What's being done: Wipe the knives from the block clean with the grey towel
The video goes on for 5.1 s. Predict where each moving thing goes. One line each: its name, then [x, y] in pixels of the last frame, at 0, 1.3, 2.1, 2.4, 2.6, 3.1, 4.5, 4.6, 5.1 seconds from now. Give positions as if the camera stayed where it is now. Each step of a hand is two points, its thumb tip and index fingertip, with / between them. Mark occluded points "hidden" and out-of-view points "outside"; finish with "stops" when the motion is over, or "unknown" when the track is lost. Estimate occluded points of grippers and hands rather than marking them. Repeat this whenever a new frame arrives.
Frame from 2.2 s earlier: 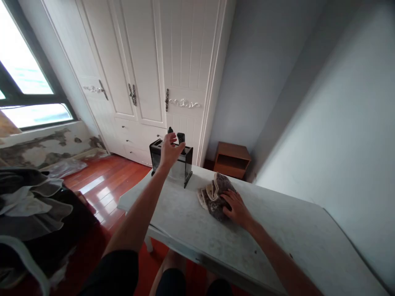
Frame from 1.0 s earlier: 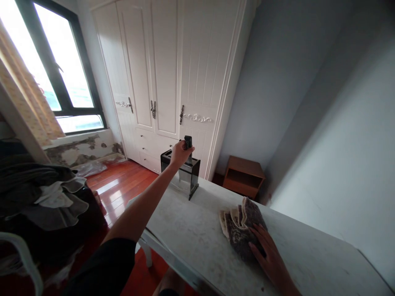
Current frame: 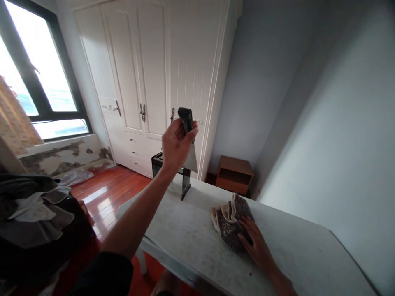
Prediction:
steel cleaver with black handle: [188, 148] [226, 192] [225, 198] [228, 199] [234, 204] [250, 208] [255, 206] [252, 206] [249, 203]
grey patterned towel: [232, 221] [232, 221] [252, 244] [240, 233] [237, 234] [255, 234] [251, 239] [250, 238] [248, 237]
left hand: [198, 130]/[193, 123] [199, 178]/[199, 187] [200, 185]/[199, 192] [202, 186]/[201, 192] [210, 189]/[209, 192] [226, 202]/[229, 203] [243, 220]/[233, 228] [243, 220]/[233, 228] [240, 216]/[233, 225]
right hand: [240, 234]/[238, 222] [254, 230]/[251, 228] [260, 227]/[260, 229] [259, 222]/[251, 225] [263, 221]/[250, 223] [280, 221]/[266, 213] [264, 216]/[255, 215] [263, 219]/[256, 217] [261, 219]/[264, 223]

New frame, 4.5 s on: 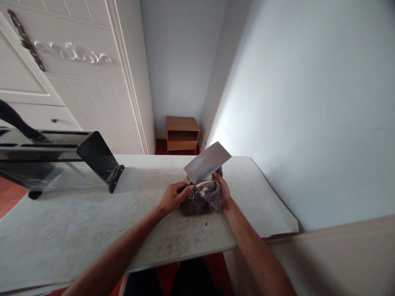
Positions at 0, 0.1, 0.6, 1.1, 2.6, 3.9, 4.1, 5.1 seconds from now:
steel cleaver with black handle: [202, 166] [200, 166] [196, 164] [191, 160] [185, 157] [201, 166] [203, 170] [201, 175]
grey patterned towel: [202, 196] [201, 196] [200, 194] [201, 190] hidden [196, 195] [193, 198] [206, 184]
left hand: [192, 186]/[184, 197] [192, 185]/[185, 196] [190, 183]/[184, 194] [184, 178]/[181, 191] [181, 177]/[180, 189] [194, 190]/[191, 193] [194, 193]/[190, 196] [186, 191]/[180, 194]
right hand: [212, 172]/[204, 173] [211, 175]/[204, 175] [209, 175]/[211, 176] [225, 169]/[221, 172] unknown

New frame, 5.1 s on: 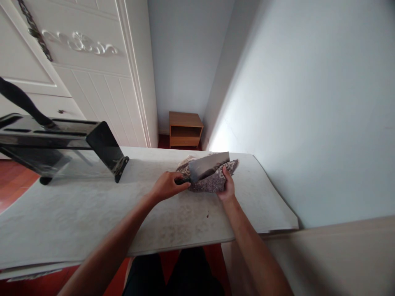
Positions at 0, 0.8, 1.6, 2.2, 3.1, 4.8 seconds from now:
steel cleaver with black handle: [204, 169] hidden [191, 156] [201, 158] [202, 167] [187, 165]
grey patterned towel: [208, 178] [194, 185] [206, 178] [196, 179] [213, 172] [206, 182]
right hand: [222, 167]/[219, 166] [199, 177]/[200, 174] [222, 167]/[218, 165] [192, 192]/[195, 178] [216, 172]/[222, 162] [226, 172]/[225, 171]

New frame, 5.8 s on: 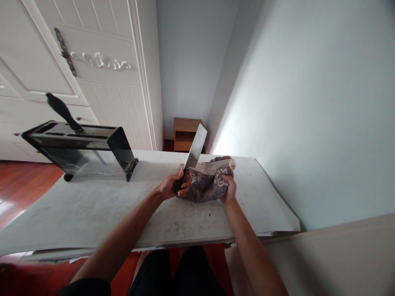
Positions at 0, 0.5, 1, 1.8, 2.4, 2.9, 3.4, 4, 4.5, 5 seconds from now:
steel cleaver with black handle: [194, 154] [191, 151] [204, 155] [199, 160] [201, 166] [200, 171] [199, 171] [198, 172] [196, 162] [194, 158]
grey patterned towel: [206, 181] [197, 183] [192, 179] [212, 183] [201, 180] [208, 181] [213, 181] [212, 181] [201, 181] [198, 188]
left hand: [184, 169]/[190, 177] [179, 163]/[186, 176] [186, 169]/[183, 188] [188, 171]/[182, 183] [194, 192]/[186, 187] [188, 196]/[184, 188] [182, 190]/[184, 186] [180, 190]/[182, 185] [183, 186]/[184, 181] [184, 183]/[185, 179]
right hand: [222, 176]/[220, 173] [202, 187]/[205, 173] [195, 187]/[196, 170] [228, 172]/[234, 167] [204, 172]/[202, 162] [220, 164]/[220, 162] [225, 164]/[223, 163] [222, 164]/[221, 160] [213, 164]/[210, 163] [205, 174]/[203, 172]

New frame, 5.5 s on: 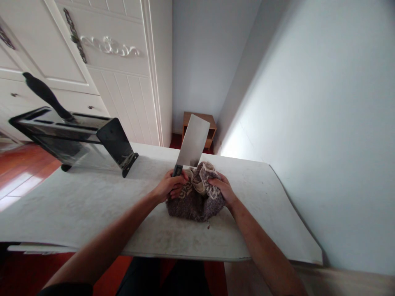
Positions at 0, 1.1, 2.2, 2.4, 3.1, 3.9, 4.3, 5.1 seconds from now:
steel cleaver with black handle: [191, 148] [206, 158] [210, 164] [208, 163] [211, 162] [194, 151] [195, 153] [207, 160]
grey patterned towel: [197, 195] [194, 193] [194, 196] [192, 196] [193, 195] [199, 195] [194, 203] [195, 203]
left hand: [187, 182]/[186, 179] [194, 192]/[190, 190] [194, 193]/[194, 192] [195, 193]/[194, 191] [198, 194]/[192, 192] [188, 187]/[189, 184] [189, 186]/[189, 183] [195, 179]/[188, 194]
right hand: [208, 180]/[206, 174] [196, 193]/[193, 179] [203, 186]/[201, 177] [198, 190]/[193, 181] [197, 194]/[193, 183] [213, 176]/[215, 176] [203, 175]/[198, 177] [207, 174]/[201, 176]

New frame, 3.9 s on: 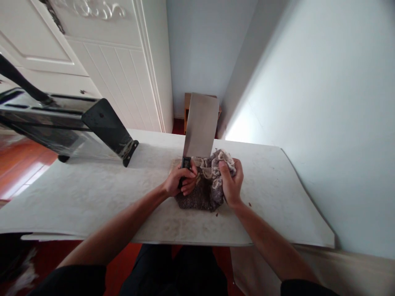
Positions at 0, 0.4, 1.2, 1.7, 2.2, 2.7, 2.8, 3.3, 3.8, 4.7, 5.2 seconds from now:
steel cleaver with black handle: [199, 136] [200, 138] [215, 146] [200, 138] [215, 151] [222, 152] [219, 148] [215, 144] [213, 148] [209, 151] [207, 151]
grey patterned towel: [206, 184] [201, 192] [201, 191] [201, 189] [199, 193] [199, 195] [199, 195] [199, 193] [198, 194] [206, 190] [205, 189]
left hand: [194, 176]/[194, 173] [195, 175]/[194, 172] [201, 167]/[194, 183] [191, 159]/[188, 176] [204, 175]/[190, 186] [205, 172]/[193, 181] [202, 168]/[192, 174] [197, 164]/[194, 162] [193, 162]/[193, 159] [197, 177]/[205, 174] [203, 176]/[199, 178]
right hand: [222, 163]/[223, 163] [210, 163]/[204, 164] [214, 162]/[207, 164] [212, 159]/[206, 163] [210, 161]/[203, 161] [211, 161]/[205, 158] [212, 160]/[207, 158] [215, 160]/[212, 163] [217, 160]/[210, 163] [238, 153]/[232, 151] [234, 152]/[236, 150]

